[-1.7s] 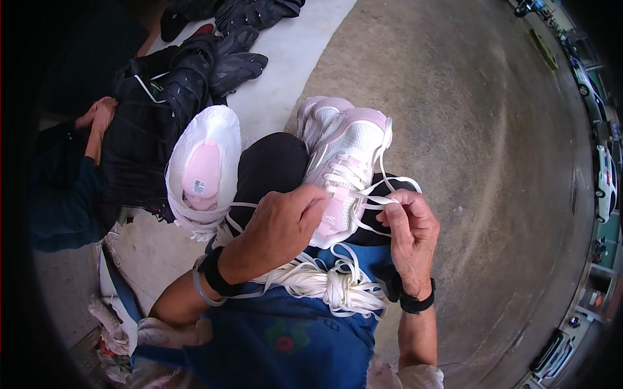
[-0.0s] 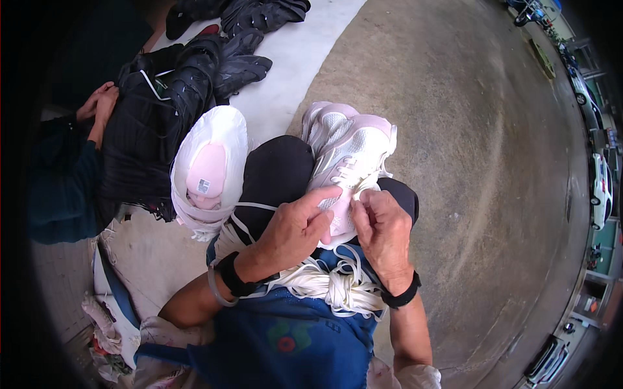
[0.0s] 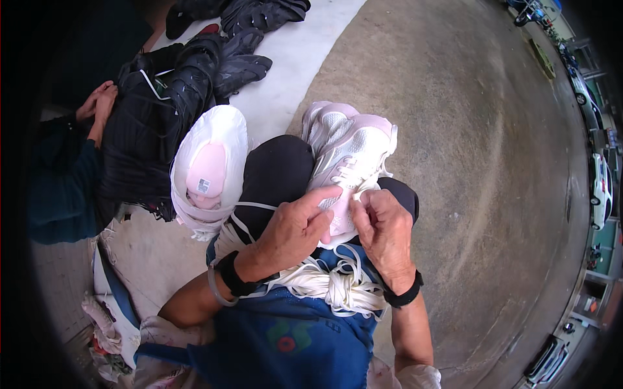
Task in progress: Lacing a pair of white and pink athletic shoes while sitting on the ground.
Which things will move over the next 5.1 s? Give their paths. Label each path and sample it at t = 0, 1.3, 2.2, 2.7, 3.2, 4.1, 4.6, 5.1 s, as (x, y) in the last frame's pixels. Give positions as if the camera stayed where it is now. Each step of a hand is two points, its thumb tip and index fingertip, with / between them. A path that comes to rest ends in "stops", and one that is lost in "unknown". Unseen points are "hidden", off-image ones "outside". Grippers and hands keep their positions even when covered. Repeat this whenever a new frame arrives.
white flat shoelace: (358, 189) (371, 211) (369, 202) (365, 202) (365, 200) (359, 198) (358, 193) (353, 186)
left hand: (330, 214)/(337, 191) (333, 244)/(327, 251) (333, 217)/(344, 209) stops
right hand: (355, 207)/(361, 202) (476, 375)/(481, 370) (405, 236)/(398, 226) (379, 230)/(377, 215) (380, 220)/(379, 211) (371, 217)/(372, 209) (367, 212)/(365, 211) (365, 210)/(365, 199)

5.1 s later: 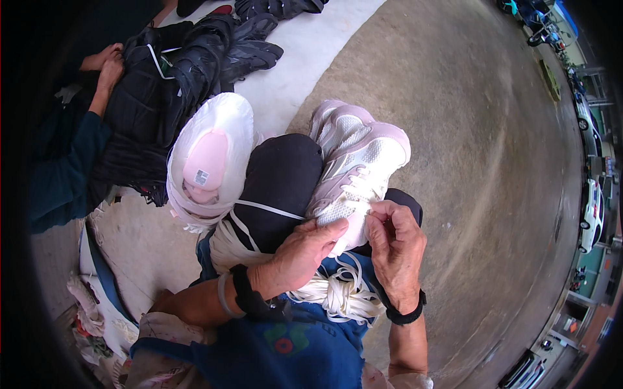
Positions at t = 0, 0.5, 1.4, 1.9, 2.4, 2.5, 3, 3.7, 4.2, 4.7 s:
white flat shoelace: (362, 194) (359, 194) (361, 190) (355, 186) (344, 209) (343, 207) (339, 206) (344, 207) (345, 207) (357, 205)
left hand: (339, 220)/(351, 215) (341, 224)/(355, 218) (343, 231)/(352, 228) (339, 240)/(344, 233) (291, 186)/(299, 223) (236, 178)/(244, 220) (173, 178)/(185, 203) (182, 164)/(187, 196) (181, 157)/(195, 152) (335, 210)/(336, 199)
right hand: (371, 220)/(373, 209) (361, 221)/(362, 208) (358, 217)/(360, 204) (342, 217)/(345, 213) (192, 350)/(184, 332) (247, 323)/(244, 307) (380, 220)/(385, 203) (373, 216)/(381, 213) (391, 234)/(398, 226) (387, 237)/(390, 229)

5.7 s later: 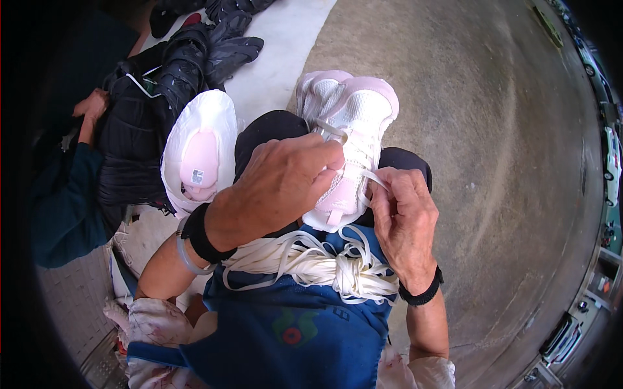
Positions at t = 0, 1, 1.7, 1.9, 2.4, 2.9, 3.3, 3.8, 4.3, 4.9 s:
white flat shoelace: (362, 170) (350, 171) (349, 171) (345, 172) (349, 166) (345, 163) (348, 168) (348, 170) (351, 167) (349, 159)
left hand: (327, 173)/(331, 162) (294, 165)/(303, 163) (300, 167)/(304, 164) (295, 165)/(300, 164) (322, 171)/(312, 157) (321, 171)/(308, 168) (316, 165)/(301, 159) (326, 158)/(306, 155) (327, 165)/(309, 160) (324, 168)/(310, 165)
right hand: (378, 188)/(380, 176) (388, 206)/(398, 195) (414, 315)/(414, 316) (441, 337)/(436, 337) (361, 195)/(376, 175) (370, 184)/(371, 170) (370, 193)/(372, 176) (375, 189)/(373, 181) (373, 193)/(379, 188) (367, 191)/(364, 178)

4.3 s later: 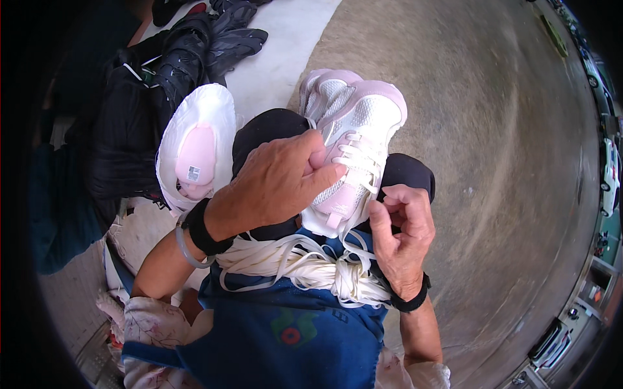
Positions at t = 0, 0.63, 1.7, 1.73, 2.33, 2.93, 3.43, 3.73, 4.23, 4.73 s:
white flat shoelace: (356, 173) (354, 165) (346, 174) (345, 174) (342, 174) (192, 270) (332, 174) (327, 178) (328, 172) (339, 162)
left hand: (332, 171)/(313, 164) (328, 174)/(314, 169) (281, 181)/(292, 166) (283, 185)/(293, 170) (242, 173)/(253, 159) (73, 148)/(79, 111) unknown
right hand: (377, 201)/(383, 196) (371, 199)/(370, 186) (372, 224)/(381, 212) (372, 230)/(379, 216) (347, 251)/(345, 240) unknown

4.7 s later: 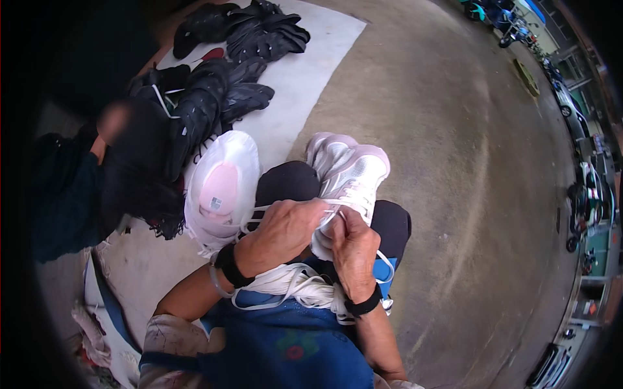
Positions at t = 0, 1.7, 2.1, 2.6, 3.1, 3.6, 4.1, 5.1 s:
white flat shoelace: (336, 202) (333, 199) (334, 206) (331, 208) (331, 218) (330, 211) (333, 211) (332, 217)
left hand: (320, 218)/(323, 213) (316, 204)/(318, 196) (319, 221)/(328, 200) (324, 226)/(317, 237) (344, 336)/(337, 333) (319, 200)/(309, 200) (325, 205)/(326, 209) (323, 210)/(321, 208)
right hand: (338, 218)/(340, 210) (329, 215)/(331, 206) (333, 217)/(334, 207) (339, 311)/(333, 310) (334, 241)/(321, 246) (318, 244)/(315, 241) (333, 241)/(322, 247) (344, 281)/(335, 283)

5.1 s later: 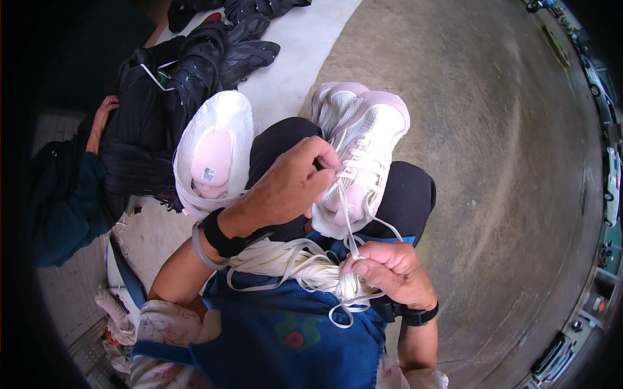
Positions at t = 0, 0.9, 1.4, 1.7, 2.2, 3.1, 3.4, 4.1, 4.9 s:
white flat shoelace: (343, 185) (344, 185) (347, 184) (346, 184) (345, 188) (341, 196) (335, 198) (347, 197) (348, 194)
left hand: (332, 175)/(330, 172) (323, 202)/(330, 215) (331, 197)/(352, 194) (332, 199)/(350, 193) (320, 201)/(346, 200) (321, 237)/(332, 234) (311, 242)/(323, 240) (304, 229)/(315, 230) (90, 170)/(92, 188)
right hand: (354, 267)/(343, 268) (362, 236)/(369, 227) (368, 218)/(380, 204) (371, 218)/(380, 216) (361, 234)/(364, 235) (304, 290)/(299, 272) (301, 305)/(291, 293) (372, 237)/(357, 232) (462, 213)/(454, 224)

